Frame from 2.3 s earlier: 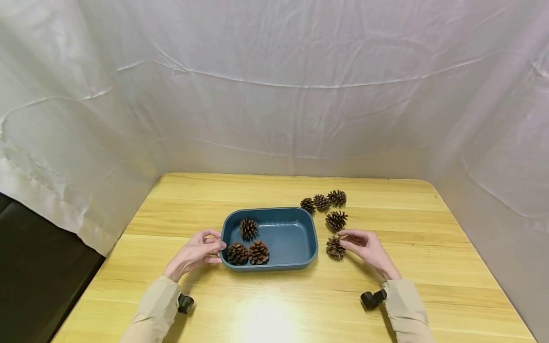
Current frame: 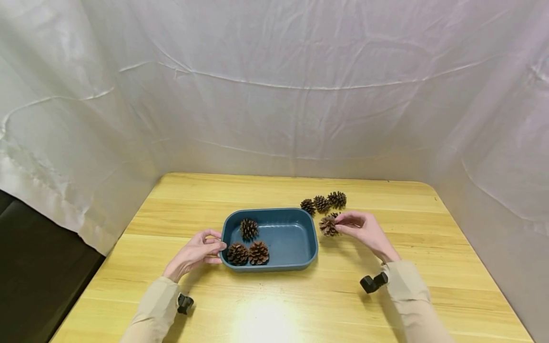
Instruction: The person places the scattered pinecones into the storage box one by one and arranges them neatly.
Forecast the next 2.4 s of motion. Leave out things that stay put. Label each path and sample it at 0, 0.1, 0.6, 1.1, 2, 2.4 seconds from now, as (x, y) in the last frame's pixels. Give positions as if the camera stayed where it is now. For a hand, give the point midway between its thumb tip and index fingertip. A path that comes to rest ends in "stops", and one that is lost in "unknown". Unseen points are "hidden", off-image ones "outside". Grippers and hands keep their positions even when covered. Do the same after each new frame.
brown pinecone: (329, 226) (327, 225) (315, 222) (304, 221) (285, 221) (278, 222)
right hand: (337, 225) (335, 224) (321, 218) (309, 217) (290, 217) (283, 218)

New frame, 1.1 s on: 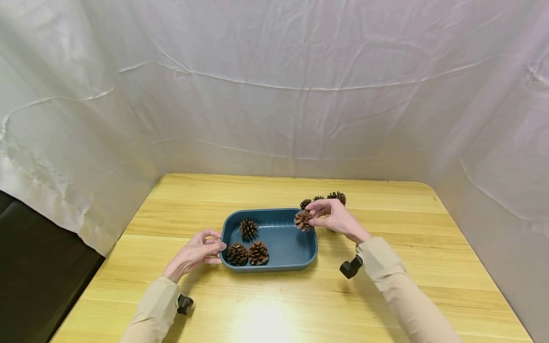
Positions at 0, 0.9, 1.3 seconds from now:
brown pinecone: (304, 221) (284, 221) (277, 222)
right hand: (309, 217) (289, 218) (282, 218)

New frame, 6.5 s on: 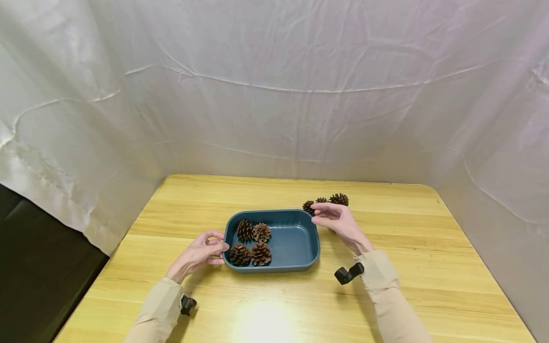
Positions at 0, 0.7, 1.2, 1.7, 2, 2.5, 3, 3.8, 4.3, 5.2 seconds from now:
right hand: (314, 214) (335, 211) (349, 214) (354, 216) (353, 217) (347, 215) (344, 216) (341, 216) (341, 215) (337, 209)

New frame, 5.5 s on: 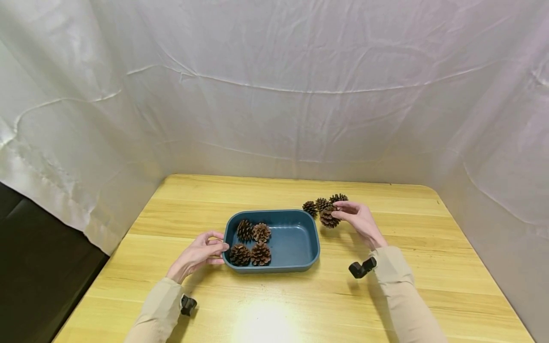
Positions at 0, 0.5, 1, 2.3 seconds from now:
brown pinecone: (329, 218) (324, 216) (317, 216) (293, 221)
right hand: (335, 209) (329, 208) (321, 209) (296, 215)

